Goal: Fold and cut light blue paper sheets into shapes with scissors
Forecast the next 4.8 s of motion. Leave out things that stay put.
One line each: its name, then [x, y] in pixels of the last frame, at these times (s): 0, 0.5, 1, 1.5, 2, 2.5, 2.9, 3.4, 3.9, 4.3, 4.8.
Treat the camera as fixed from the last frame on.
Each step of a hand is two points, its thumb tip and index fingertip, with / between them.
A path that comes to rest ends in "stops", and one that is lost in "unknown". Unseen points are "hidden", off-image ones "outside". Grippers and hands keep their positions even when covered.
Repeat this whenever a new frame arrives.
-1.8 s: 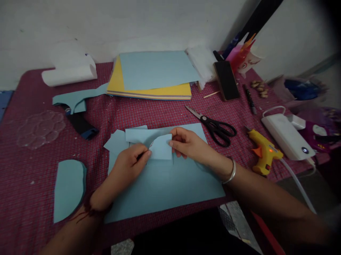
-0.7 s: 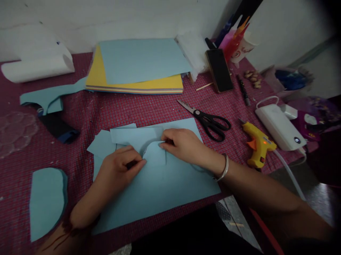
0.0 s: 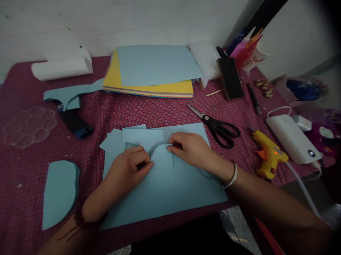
left hand: [151, 162]/[145, 170] [152, 163]/[146, 170] [150, 162]/[146, 170] [152, 163]/[146, 169] [150, 157]/[149, 159] [146, 152]/[151, 155] [151, 156]/[150, 160] [141, 149]/[138, 153] [124, 138]/[124, 144] [139, 164]/[142, 169] [140, 165]/[141, 169]
right hand: [169, 148]/[172, 149] [169, 148]/[167, 140] [175, 148]/[174, 151] [170, 165]/[170, 168] [170, 167]/[170, 168] [170, 166]/[171, 168] [169, 166]/[171, 168] [170, 166]/[171, 168] [169, 167]/[170, 172] [170, 166]/[171, 171] [170, 162]/[157, 152]

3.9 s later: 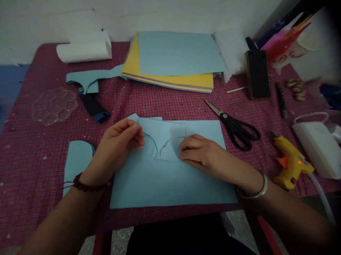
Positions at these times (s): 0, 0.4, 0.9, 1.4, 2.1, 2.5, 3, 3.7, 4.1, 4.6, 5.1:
small rounded light blue paper cutout: [173, 149] [172, 150] [171, 154] [184, 160] [203, 167] [209, 176] stops
folded light blue paper with a curved notch: [161, 132] [162, 133] [163, 133] [166, 136] [176, 128] [172, 127] [179, 131] [174, 133] [172, 134] [171, 134] [169, 137]
left hand: [140, 126]/[140, 132] [152, 153]/[154, 158] [152, 155]/[153, 159] [153, 153]/[156, 159] [169, 147]/[165, 152] [158, 150]/[158, 157] [169, 149]/[166, 154] [164, 150]/[165, 141] [161, 151]/[167, 145] [147, 150]/[157, 145] [142, 151]/[157, 141]
right hand: [182, 161]/[182, 165] [183, 160]/[183, 165] [182, 156]/[170, 144] [196, 154]/[188, 154] [192, 167]/[200, 165] [188, 142]/[188, 114] [187, 139]/[191, 139] [182, 135]/[185, 137] [180, 136]/[182, 135] [180, 137]/[181, 136] [178, 139]/[181, 137]

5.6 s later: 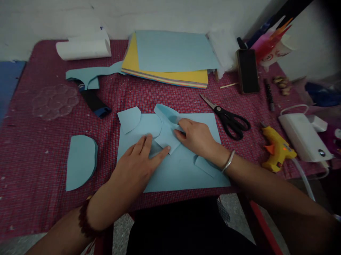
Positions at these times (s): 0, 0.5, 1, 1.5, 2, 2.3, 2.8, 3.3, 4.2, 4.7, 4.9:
left hand: [149, 158]/[168, 148] [150, 158]/[165, 147] [153, 158]/[164, 146] [157, 159]/[165, 150] [153, 142]/[161, 142] [153, 141]/[161, 143] [161, 157]/[170, 146] [157, 159]/[171, 147] [152, 165]/[164, 155] [155, 161]/[168, 153] [164, 145]/[161, 147]
right hand: [176, 130]/[179, 130] [177, 129]/[180, 130] [176, 129]/[179, 129] [175, 129]/[178, 129] [175, 130]/[177, 129] [175, 130]/[177, 129] [175, 129]/[177, 128] [181, 126]/[180, 116] [189, 162]/[181, 135] [211, 157]/[205, 144] [211, 166]/[204, 150]

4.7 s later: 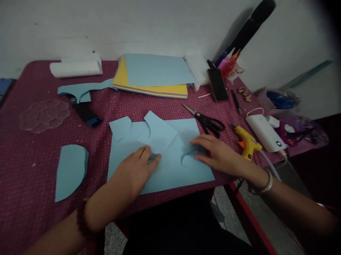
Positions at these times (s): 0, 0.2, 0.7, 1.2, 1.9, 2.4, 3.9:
small rounded light blue paper cutout: [192, 162] [192, 160] [194, 167] [173, 141] [165, 142] [165, 149] [164, 148]
folded light blue paper with a curved notch: [160, 133] [161, 132] [160, 137] [154, 129] stops
left hand: [146, 164]/[158, 156] [154, 148]/[151, 151] [153, 148]/[156, 142] [154, 144]/[158, 149] [156, 142]/[155, 141] [156, 147]/[151, 153] [155, 145]/[152, 148]
right hand: [195, 155]/[189, 144] [196, 164]/[189, 150] [197, 166]/[192, 159] [169, 138]/[172, 137] [171, 140]/[171, 141] [169, 142]/[161, 133] [170, 138]/[162, 133]

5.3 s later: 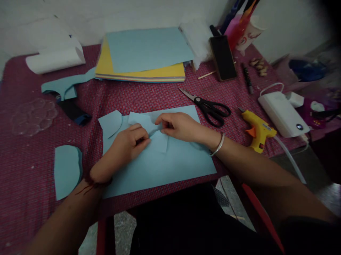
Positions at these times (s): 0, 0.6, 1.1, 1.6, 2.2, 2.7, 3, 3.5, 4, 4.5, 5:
small rounded light blue paper cutout: [159, 142] [159, 141] [159, 139] [158, 137] [159, 139] [155, 140] [148, 123] [143, 117] [140, 120] [143, 117] [149, 121]
folded light blue paper with a curved notch: [147, 123] [147, 123] [147, 123] [147, 123] [146, 125] [144, 124] [143, 101] [141, 98] [142, 97] [141, 88] [154, 93]
left hand: [150, 140]/[147, 144] [149, 140]/[146, 144] [148, 139]/[146, 145] [164, 170]/[164, 150] [174, 183]/[165, 153] [165, 177]/[163, 159] [134, 149]/[139, 145] [139, 121]/[141, 117] [134, 124]/[133, 126] [147, 129]/[150, 142] [149, 137]/[151, 149]
right hand: [164, 130]/[156, 125] [165, 129]/[157, 124] [171, 157]/[161, 155] [175, 158]/[161, 154] [174, 132]/[170, 128] [162, 136]/[170, 141] [155, 120]/[170, 126] [152, 115]/[161, 125] [148, 118]/[153, 128] [149, 119]/[154, 129] [146, 129]/[156, 136]

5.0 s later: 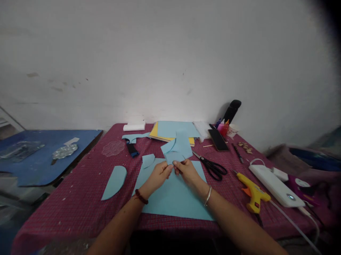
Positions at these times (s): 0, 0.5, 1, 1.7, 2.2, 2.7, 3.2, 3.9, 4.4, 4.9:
small rounded light blue paper cutout: [175, 158] [174, 159] [172, 160] [172, 160] [172, 160] [171, 160] [167, 159] stops
folded light blue paper with a curved notch: [179, 147] [178, 147] [177, 148] [176, 147] [176, 148] [177, 148] [169, 146] stops
left hand: [174, 165]/[172, 174] [163, 159]/[163, 162] [162, 159]/[160, 159] [165, 159]/[162, 164] [164, 159]/[159, 158] [169, 163]/[167, 167] [166, 161]/[164, 165] [168, 162]/[164, 170] [170, 164]/[168, 167] [170, 165]/[170, 161]
right hand: [172, 161]/[175, 169] [172, 162]/[175, 171] [171, 163]/[174, 171] [170, 163]/[173, 172] [170, 163]/[172, 174] [170, 165]/[172, 173] [169, 166]/[170, 172] [169, 168]/[174, 172] [167, 168]/[171, 174] [184, 153]/[187, 157]

